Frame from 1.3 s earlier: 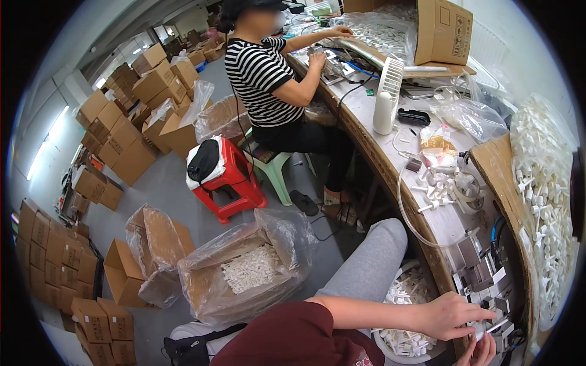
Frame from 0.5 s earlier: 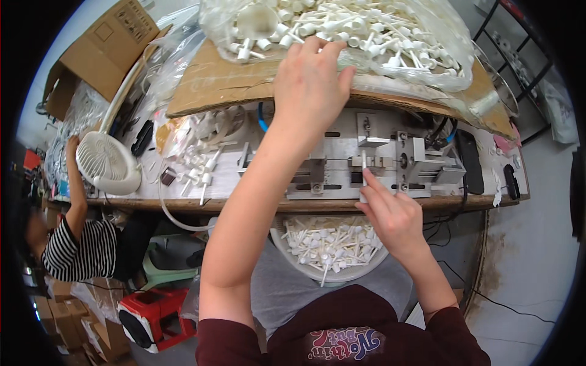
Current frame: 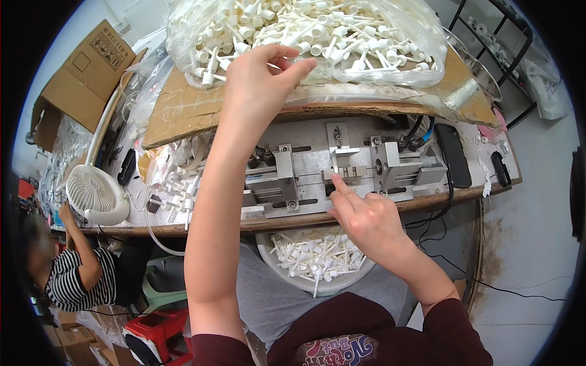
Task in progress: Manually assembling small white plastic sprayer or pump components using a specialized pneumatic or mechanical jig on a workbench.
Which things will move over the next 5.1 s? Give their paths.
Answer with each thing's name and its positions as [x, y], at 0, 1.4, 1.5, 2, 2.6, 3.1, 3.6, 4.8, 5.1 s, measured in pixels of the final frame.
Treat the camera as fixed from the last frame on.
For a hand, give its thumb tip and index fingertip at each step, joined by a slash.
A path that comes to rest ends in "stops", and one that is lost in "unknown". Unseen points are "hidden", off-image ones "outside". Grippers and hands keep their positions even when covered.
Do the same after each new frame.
white plastic long-stem nozzle: hidden [334, 165] [335, 164] [337, 169] [340, 174] [336, 170] [339, 190] hidden hidden
bunch of white plastic nozzles: hidden [350, 46] [363, 27] [374, 156] [414, 174] [412, 178] [392, 215] [393, 227] [390, 233]
white plastic long-stem nozzle: hidden hidden hidden hidden hidden hidden hidden [330, 203] [352, 202]
left hand: [312, 65]/[294, 57] [339, 212]/[341, 196] [340, 212]/[342, 196] [360, 221]/[348, 181] [337, 217]/[342, 199] [339, 212]/[340, 198] [361, 256]/[363, 223] [377, 246]/[373, 228] [367, 239]/[358, 226]
right hand: [346, 213]/[346, 207] [351, 56]/[345, 41] [351, 42]/[351, 31] [373, 171]/[371, 151] [414, 169]/[409, 166] [429, 170]/[419, 173] [410, 196]/[399, 201] [369, 228]/[374, 200] [370, 213]/[367, 192]

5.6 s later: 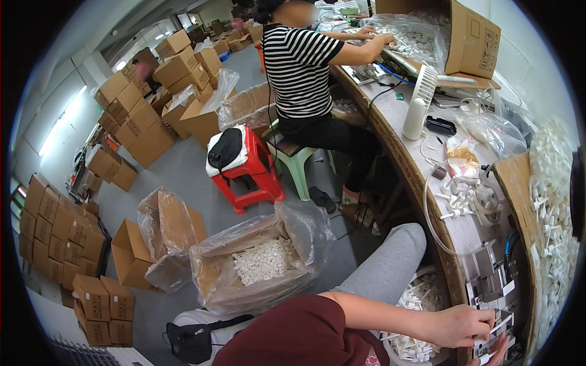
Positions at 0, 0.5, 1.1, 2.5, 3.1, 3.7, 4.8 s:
bunch of white plastic nozzles: [487, 357] [493, 348] [493, 320] hidden hidden hidden hidden
white plastic long-stem nozzle: [499, 324] [496, 328] [481, 325] [495, 315] hidden hidden hidden
bunch of white plastic nozzles: hidden hidden hidden [548, 294] hidden [497, 347] [504, 332]
white plastic long-stem nozzle: hidden hidden hidden hidden hidden [491, 333] [481, 348]
left hand: [470, 346]/[477, 338] [469, 346]/[475, 339] [461, 337]/[479, 330] [471, 329]/[481, 327] [479, 338]/[497, 328] [471, 345]/[489, 338] [468, 352]/[487, 341]
right hand: [482, 355]/[507, 339] [479, 352]/[493, 349] [472, 337]/[481, 332] [543, 306]/[547, 304] unknown

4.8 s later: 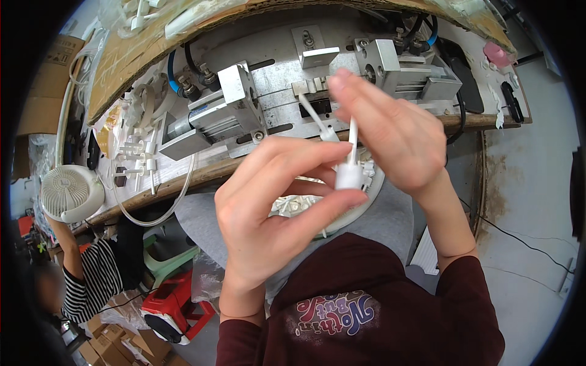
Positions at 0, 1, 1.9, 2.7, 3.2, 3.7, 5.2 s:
bunch of white plastic nozzles: [342, 78] [421, 92] [312, 85] [326, 148] hidden hidden hidden
white plastic long-stem nozzle: [351, 160] [311, 81] hidden hidden hidden hidden hidden
white plastic long-stem nozzle: hidden hidden [320, 219] [300, 176] [285, 182] [307, 104] hidden
white plastic long-stem nozzle: hidden hidden hidden hidden outside outside [310, 83]
left hand: [346, 191]/[336, 149] [317, 136]/[319, 117] [318, 227]/[320, 211] [303, 182]/[300, 178] [304, 210]/[286, 142] [318, 149]/[312, 120] outside
right hand: [357, 120]/[344, 87] [419, 138]/[422, 73] [339, 135]/[326, 118] [338, 183]/[340, 158] outside outside [331, 139]/[328, 123]

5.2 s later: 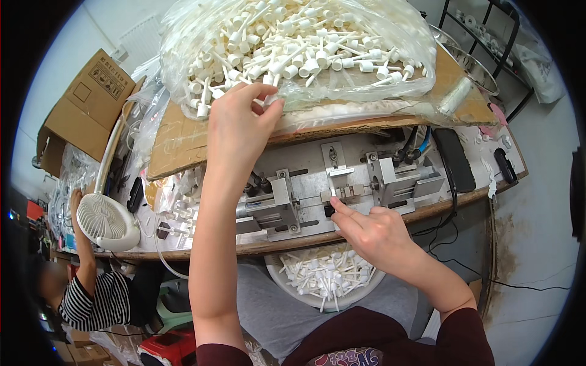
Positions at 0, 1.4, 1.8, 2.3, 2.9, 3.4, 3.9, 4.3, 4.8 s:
white plastic long-stem nozzle: [272, 90] [331, 188] [333, 185] [333, 188] [330, 208] hidden hidden hidden hidden
white plastic long-stem nozzle: hidden hidden [338, 83] [357, 126] [337, 210] [332, 189] hidden hidden hidden
white plastic long-stem nozzle: hidden [321, 90] [321, 90] [321, 90] [311, 117] [307, 134] [336, 198] [333, 187] [334, 194]
white plastic long-stem nozzle: hidden hidden hidden hidden hidden hidden hidden [343, 81] [363, 90]
left hand: [279, 102]/[271, 94] [338, 233]/[339, 216] [339, 231]/[340, 214] [339, 232]/[342, 215] [315, 133]/[308, 115] [305, 146]/[315, 125] [341, 238]/[344, 221] [339, 232]/[340, 215] [351, 235]/[345, 214]
right hand: [346, 231]/[344, 220] [323, 71]/[321, 48] [338, 87]/[339, 74] [363, 156]/[361, 134] [353, 240]/[349, 225] [348, 234]/[340, 219] [343, 76]/[355, 49] [335, 89]/[335, 69] [385, 103]/[382, 93]

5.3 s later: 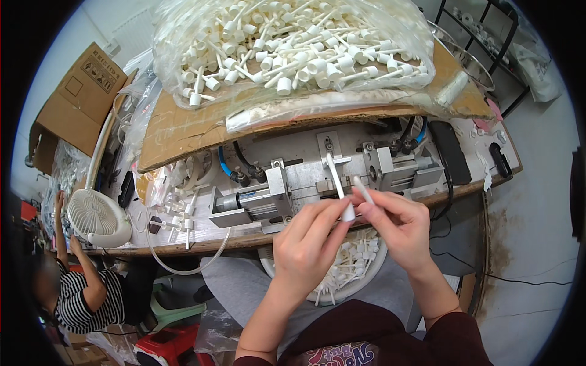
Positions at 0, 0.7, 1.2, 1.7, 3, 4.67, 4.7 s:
white plastic long-stem nozzle: [364, 193] [381, 183] [342, 200] [334, 192] hidden hidden hidden
bunch of white plastic nozzles: hidden hidden hidden [246, 118] [383, 187] [311, 211] [308, 212]
left hand: [343, 222]/[345, 201] [339, 223]/[339, 208] [283, 139]/[276, 124] [304, 86]/[286, 82] [371, 231]/[364, 209] [320, 222]/[335, 226] [318, 222]/[332, 227]
right hand: [364, 207]/[356, 189] [383, 218]/[388, 189] [349, 232]/[350, 216] [343, 221]/[340, 208] [400, 180]/[400, 151] [356, 247]/[356, 233] [356, 245]/[356, 231]

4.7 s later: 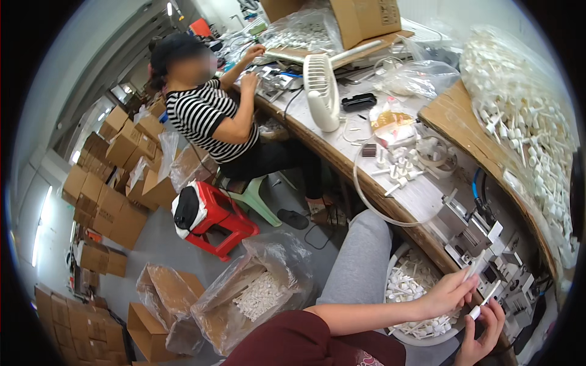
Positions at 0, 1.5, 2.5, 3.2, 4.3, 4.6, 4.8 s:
bunch of white plastic nozzles: [475, 266] [459, 271] [466, 279] [461, 265] [477, 282] [489, 276] [495, 267]
white plastic long-stem nozzle: [484, 300] [491, 290] [501, 263] hidden hidden hidden hidden
white plastic long-stem nozzle: hidden hidden [466, 288] [494, 286] [502, 263] [497, 280] hidden
left hand: [474, 278]/[472, 290] [464, 274]/[473, 266] [472, 276]/[473, 287] [467, 273]/[474, 265] [457, 301]/[477, 280] [472, 296]/[489, 283] [478, 289]/[490, 278]
right hand: [473, 314]/[484, 306] [477, 308]/[489, 298] [481, 294]/[487, 291] [476, 306]/[490, 298] [483, 293]/[491, 289] [567, 221]/[571, 211] [558, 209]/[553, 179]

